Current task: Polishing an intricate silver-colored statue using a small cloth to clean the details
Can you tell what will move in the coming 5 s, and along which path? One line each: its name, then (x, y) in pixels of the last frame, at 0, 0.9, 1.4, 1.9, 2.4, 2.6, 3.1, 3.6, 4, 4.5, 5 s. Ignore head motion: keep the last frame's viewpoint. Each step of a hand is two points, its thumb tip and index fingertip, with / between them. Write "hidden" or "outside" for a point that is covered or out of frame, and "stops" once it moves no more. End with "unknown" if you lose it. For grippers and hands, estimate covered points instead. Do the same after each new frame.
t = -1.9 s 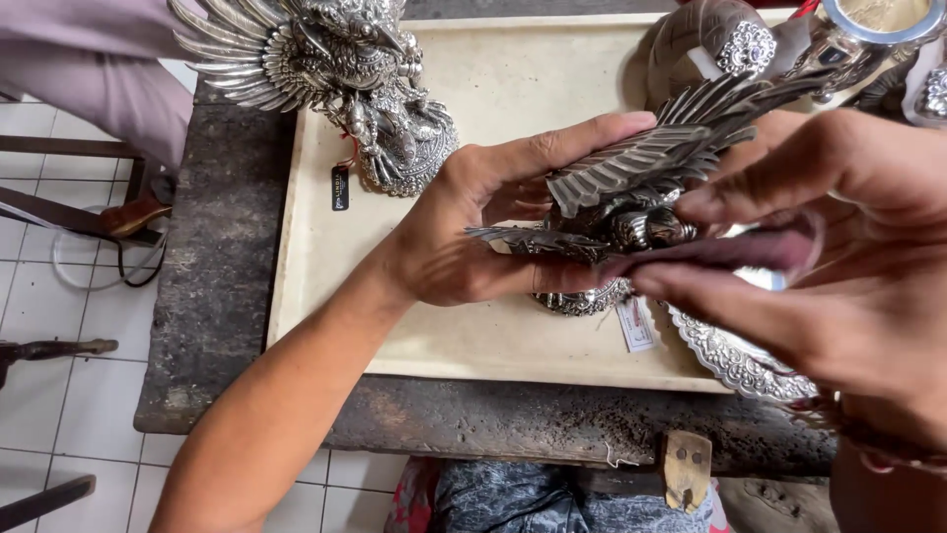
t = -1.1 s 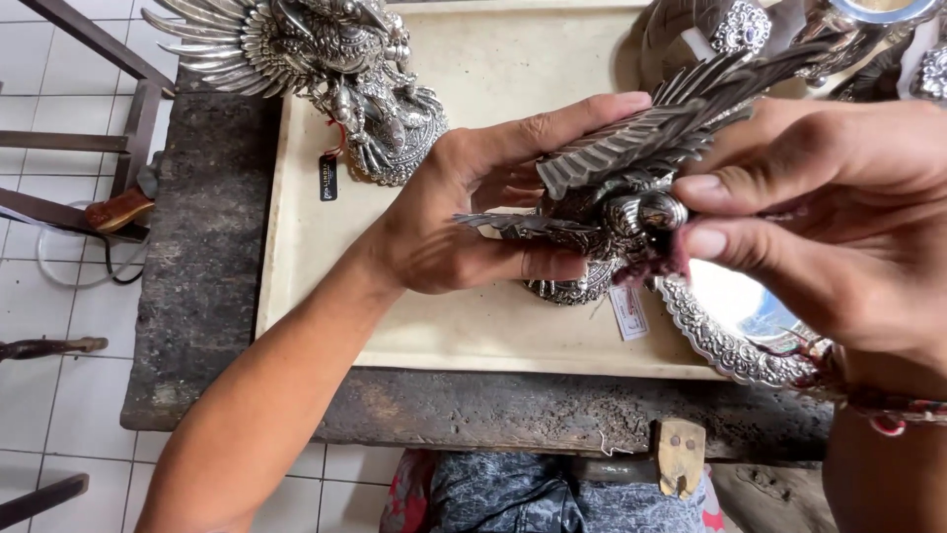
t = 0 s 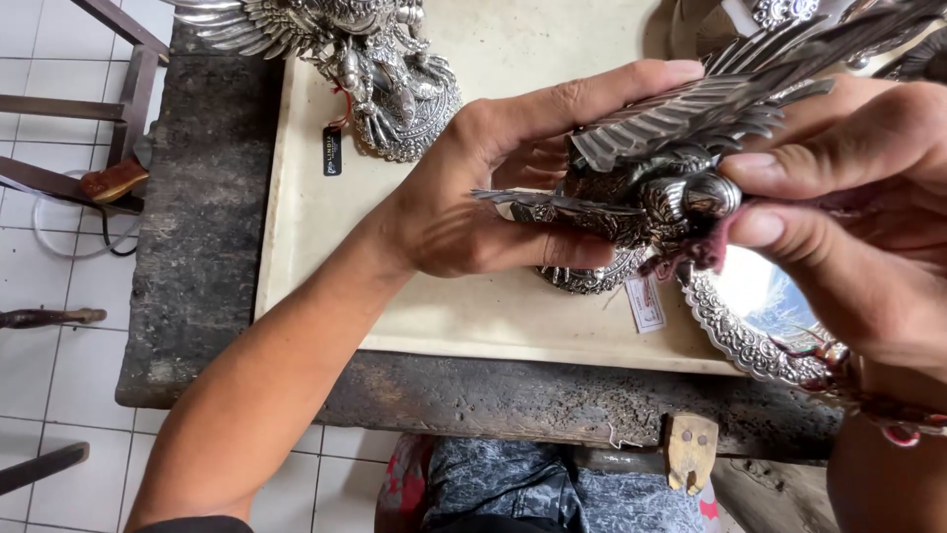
silver winged Garuda statue: (644, 192) (663, 177) (695, 192) (683, 178) (666, 145) (659, 145) (668, 143) (678, 154) (666, 144) (645, 140) (630, 157)
small maroon polishing cloth: (703, 246) (749, 320) (755, 249) (704, 222) (678, 220) (672, 215) (653, 205) (693, 239) (666, 226) (661, 237) (666, 252)
left hand: (615, 268)/(676, 70) (644, 247)/(666, 67) (660, 248)/(680, 68) (683, 230)/(684, 63) (643, 209)/(650, 58) (631, 217)/(638, 52) (709, 107)/(687, 40) (727, 1)/(689, 13) (699, 9)/(577, 81) outside/(531, 67) outside/(537, 62)
right hand: (728, 228)/(756, 171) (765, 332)/(803, 314) (715, 229)/(753, 284) (732, 188)/(784, 230) (744, 156)/(760, 194) (713, 160)/(753, 182) (695, 174)/(744, 175) (689, 231)/(699, 216) (672, 220)/(711, 219) (666, 248)/(698, 215) (671, 254)/(688, 220)

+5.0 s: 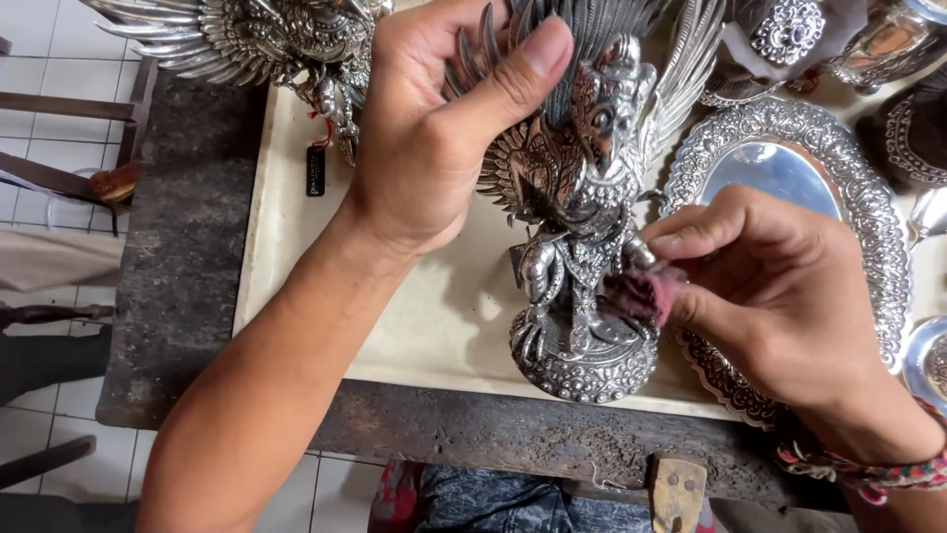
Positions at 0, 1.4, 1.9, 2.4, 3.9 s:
silver winged Garuda statue: (595, 207) (591, 205) (573, 215) (577, 213) (586, 206)
small maroon polishing cloth: (645, 293) (728, 233) hidden hidden (628, 131)
left hand: (569, 31)/(496, 105) (551, 46)/(506, 99) (542, 62)/(547, 87) (553, 51)/(534, 88) (569, 46)/(560, 75)
right hand: (650, 296)/(669, 261) (744, 226)/(748, 207) unknown

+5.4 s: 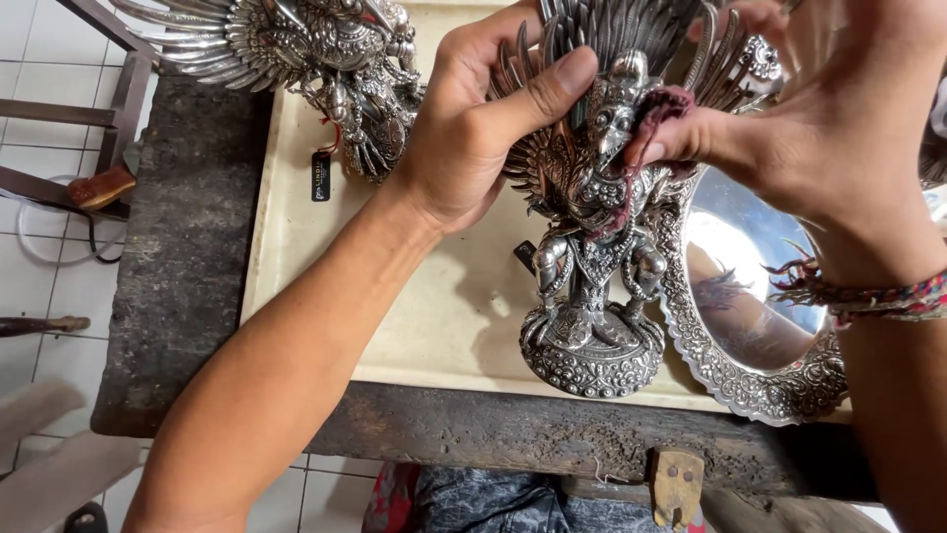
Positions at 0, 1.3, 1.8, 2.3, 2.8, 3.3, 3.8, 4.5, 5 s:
small maroon polishing cloth: (656, 121) (683, 104) (688, 113) (678, 116) (687, 113) (648, 153) (667, 145) (614, 212) (596, 213)
left hand: (589, 66)/(569, 94) (596, 69)/(579, 91) (596, 71)/(594, 76) (592, 68)/(574, 86) (590, 65)/(580, 77) (592, 66)/(573, 82) (590, 64)/(583, 76) (584, 67)/(592, 64) (591, 61)/(592, 69)
right hand: (636, 148)/outside (648, 122)/(668, 48) (662, 136)/(677, 76) (740, 62)/(725, 100) (707, 94)/(721, 104) (621, 153)/(630, 159) (644, 126)/(645, 128) (649, 196)/(619, 203) (610, 174)/(623, 188)

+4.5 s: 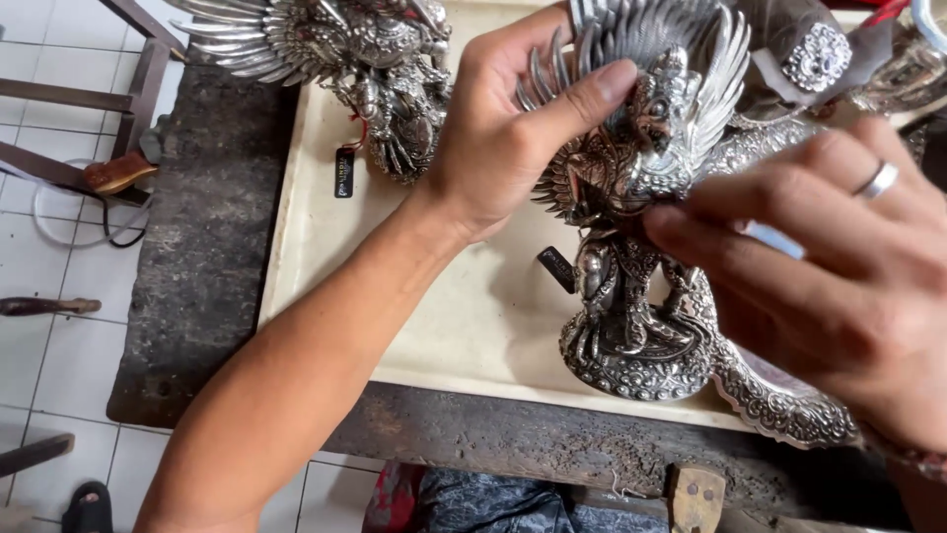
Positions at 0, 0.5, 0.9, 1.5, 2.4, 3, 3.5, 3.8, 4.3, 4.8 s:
silver winged Garuda statue: (639, 200) (649, 193) (653, 198) (650, 190) (656, 199) (658, 200) (659, 196) (658, 208) (663, 211) (667, 210)
small maroon polishing cloth: (651, 222) (631, 222) (704, 167) (660, 239) (693, 169) (649, 250) (647, 288) (757, 151) (727, 139) (731, 146)
left hand: (631, 71)/(636, 67) (640, 65)/(637, 73) (645, 67)/(647, 69) (640, 67)/(631, 80) (648, 64)/(625, 84) (649, 65)/(629, 84) (646, 68)/(622, 84) (649, 71)/(627, 89) (655, 74)/(616, 100) (655, 76)/(609, 106)
right hand: (690, 207)/(657, 213) (648, 182)/(662, 198) (696, 169)/(733, 173) (667, 244)/(663, 241) (689, 171)/(687, 151) (649, 244)/(662, 236) (684, 300)/(654, 294) (751, 158)/(764, 142) (716, 111)/(731, 119) (720, 102)/(725, 125)

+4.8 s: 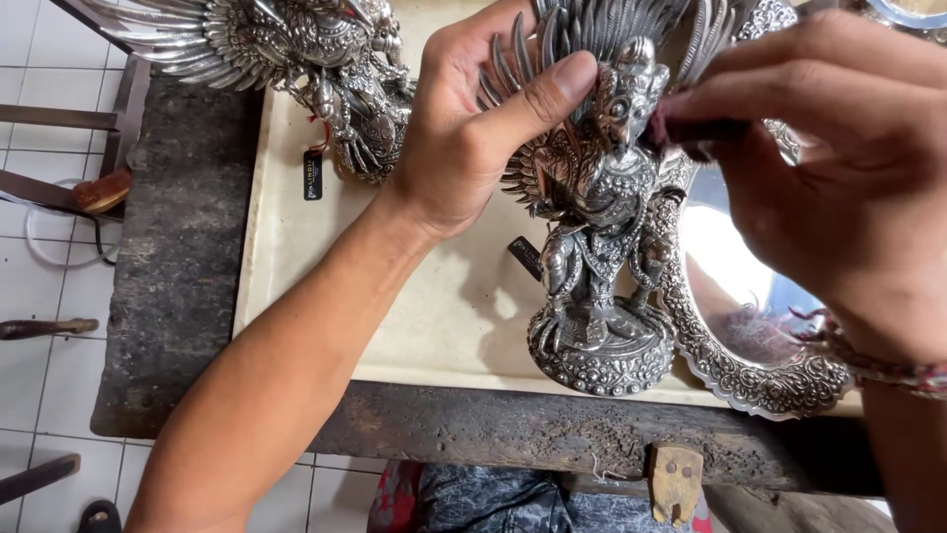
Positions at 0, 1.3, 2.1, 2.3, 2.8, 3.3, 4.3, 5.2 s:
small maroon polishing cloth: (673, 129) (676, 112) (704, 119) (681, 112) (718, 52) (704, 49) (683, 111) (668, 130)
right hand: (660, 86)/(665, 109) (665, 108)/(670, 119) (687, 128)/(701, 128) (660, 128)/(673, 128) (719, 32)/(720, 46) (703, 32)/(700, 28) (673, 117)/(671, 117) (662, 106)/(655, 124)

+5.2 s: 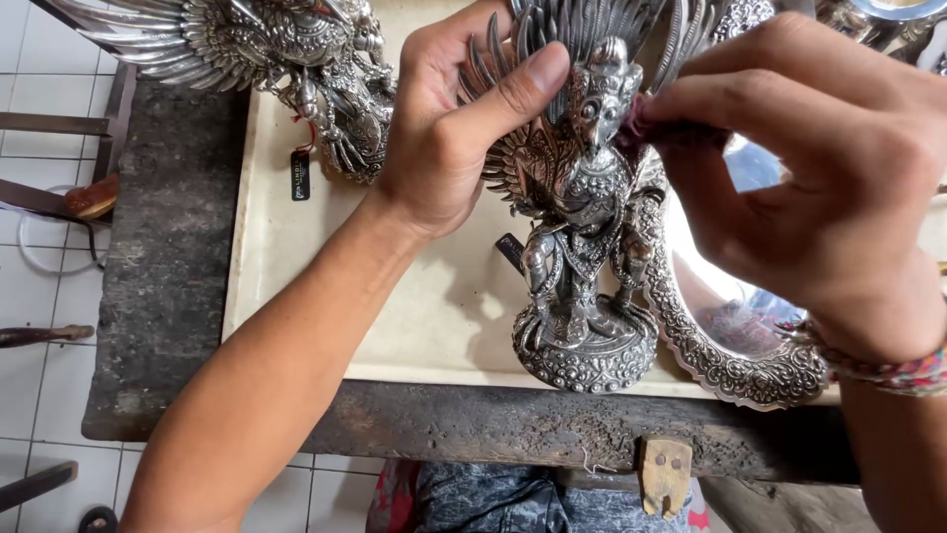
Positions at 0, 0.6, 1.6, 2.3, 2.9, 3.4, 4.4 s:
silver winged Garuda statue: (592, 192) (584, 193) (589, 194) (589, 195) (586, 191) (575, 189) (566, 188)
small maroon polishing cloth: (644, 126) (651, 137) (670, 114) (669, 125) (657, 97) (689, 124) (649, 196)
left hand: (561, 55)/(517, 100) (553, 61)/(511, 103) (557, 62)/(517, 103) (553, 64)/(516, 105) (547, 71)/(534, 90) (532, 81)/(507, 100) (519, 79)/(509, 89)
right hand: (637, 102)/(631, 120) (636, 141)/(656, 146) (657, 100)/(660, 107) (665, 109)/(679, 107) (658, 103)/(661, 104) (672, 145)/(674, 121) (612, 205)/(638, 199)

